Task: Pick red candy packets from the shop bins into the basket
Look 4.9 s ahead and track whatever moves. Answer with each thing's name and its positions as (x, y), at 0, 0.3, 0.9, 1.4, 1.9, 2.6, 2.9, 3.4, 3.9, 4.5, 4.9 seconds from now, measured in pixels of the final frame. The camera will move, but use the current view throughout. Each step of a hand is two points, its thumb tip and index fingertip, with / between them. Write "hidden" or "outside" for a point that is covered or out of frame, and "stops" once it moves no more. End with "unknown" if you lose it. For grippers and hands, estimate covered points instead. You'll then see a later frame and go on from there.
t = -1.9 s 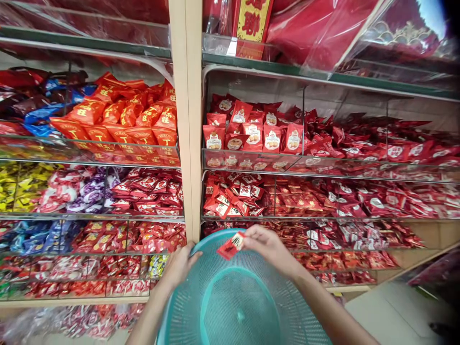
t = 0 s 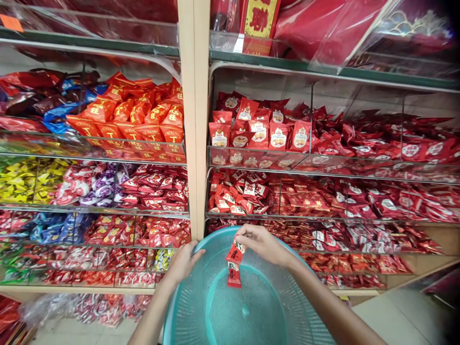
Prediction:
teal plastic basket: (244, 299) (245, 300) (244, 294) (245, 301) (242, 309) (243, 304) (244, 301) (243, 305) (243, 313) (242, 309) (243, 306)
red candy packet: (236, 252) (250, 278) (243, 297) stops
red candy packet: hidden hidden hidden hidden hidden hidden hidden (255, 214) (250, 283) (252, 295) (256, 296)
left hand: (204, 250)/(201, 252) (204, 250)/(201, 252) (204, 249)/(201, 251) (202, 259)/(201, 256) (224, 242)/(215, 247) (221, 247)/(213, 247) stops
right hand: (239, 239)/(238, 242) (242, 264)/(245, 268) (244, 251)/(243, 253) (260, 243)/(258, 237) (253, 251)/(251, 245) (253, 238)/(251, 237) (240, 219)/(237, 209) (260, 214)/(252, 208) (248, 270)/(250, 272) (251, 278)/(252, 280) (250, 261)/(251, 266)

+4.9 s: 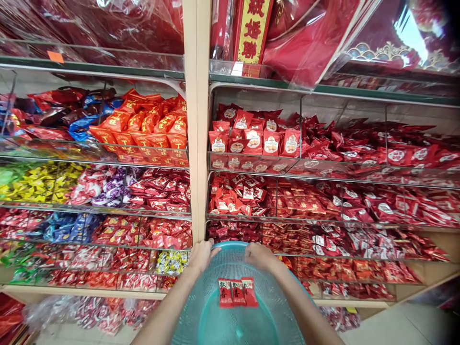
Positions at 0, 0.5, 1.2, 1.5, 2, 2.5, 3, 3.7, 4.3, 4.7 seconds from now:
teal plastic basket: (241, 305) (243, 300) (244, 299) (244, 307) (246, 310) (248, 309) (249, 306) (249, 300) stops
red candy packet: hidden hidden (240, 199) (228, 240) (225, 279) (237, 275) (235, 282) stops
red candy packet: hidden hidden hidden hidden hidden hidden hidden hidden (241, 199) (244, 210)
right hand: (248, 261)/(249, 265) (218, 194)/(219, 184) (241, 201)/(237, 187) (239, 236)/(232, 237) (231, 269)/(229, 265) (240, 270)/(243, 267) (234, 286)/(243, 283) (246, 210)/(236, 196) (242, 204)/(240, 187) (250, 211)/(245, 191)

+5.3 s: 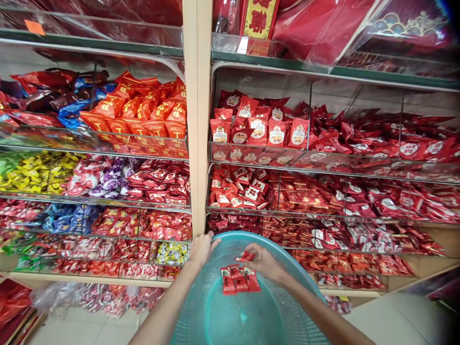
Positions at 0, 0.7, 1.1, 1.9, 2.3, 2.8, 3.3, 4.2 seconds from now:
teal plastic basket: (246, 299) (247, 297) (246, 296) (245, 296) (246, 298) (247, 298) (247, 295) (244, 290)
red candy packet: (247, 257) (245, 271) stops
red candy packet: hidden hidden hidden (224, 197) (223, 271) (217, 287) stops
right hand: (244, 262)/(245, 253) (254, 287)/(246, 261) (235, 205)/(238, 202) (230, 202)/(232, 196) (230, 274)/(219, 261) (215, 288)/(217, 289) (215, 259)/(211, 257) (214, 205)/(223, 194)

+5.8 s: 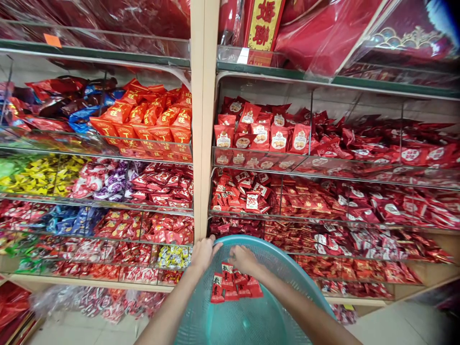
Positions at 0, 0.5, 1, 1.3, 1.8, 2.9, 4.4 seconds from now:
red candy packet: hidden hidden hidden (235, 196) (224, 251) (234, 276) (234, 276)
right hand: (232, 258)/(231, 260) (239, 203)/(237, 206) (234, 203)/(234, 201) (236, 193)/(235, 195) (237, 237)/(237, 242) (230, 228)/(229, 229) (246, 259)/(245, 266)

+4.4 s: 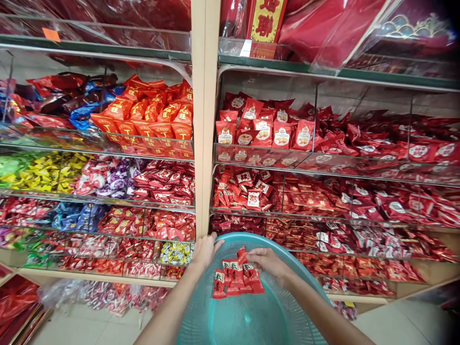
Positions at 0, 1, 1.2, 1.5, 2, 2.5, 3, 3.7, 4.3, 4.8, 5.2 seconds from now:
teal plastic basket: (249, 301) (249, 296) (249, 294) (249, 289) (250, 287) (250, 282) (250, 284) (249, 287) (252, 296) (251, 299) (250, 300)
red candy packet: hidden hidden hidden hidden hidden hidden hidden hidden (233, 241) (262, 259) (263, 259)
right hand: (247, 256)/(246, 262) (252, 242)/(265, 256) (250, 210)/(254, 216) (249, 197)/(253, 187) (262, 192)/(263, 188) (244, 184)/(241, 174) (264, 180)/(265, 180) (227, 174)/(224, 177) (246, 235)/(243, 241) (270, 259)/(268, 257) (271, 260)/(271, 264)

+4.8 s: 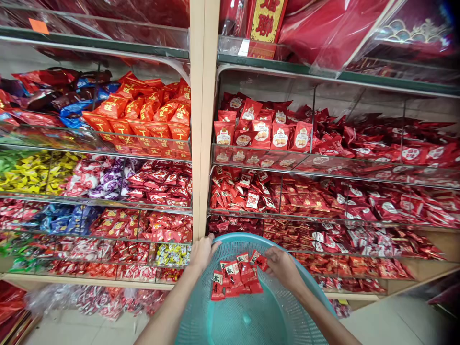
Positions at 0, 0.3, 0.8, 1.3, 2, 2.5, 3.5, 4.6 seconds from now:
teal plastic basket: (249, 301) (248, 302) (249, 305) (249, 305) (247, 296) (247, 297) (249, 301) (246, 317)
red candy packet: (260, 260) (261, 260) (256, 267) (257, 269) (259, 271) (259, 271) (259, 271) hidden
red candy packet: hidden hidden hidden hidden hidden (227, 194) (259, 263) (249, 282)
left hand: (221, 241)/(214, 241) (220, 241)/(214, 242) (222, 241)/(215, 242) (221, 242)/(215, 242) (220, 241)/(214, 242) (219, 241)/(214, 242) (220, 241)/(214, 242) (208, 258)/(203, 258)
right hand: (268, 260)/(266, 258) (269, 261)/(269, 265) (265, 273)/(266, 277) unknown

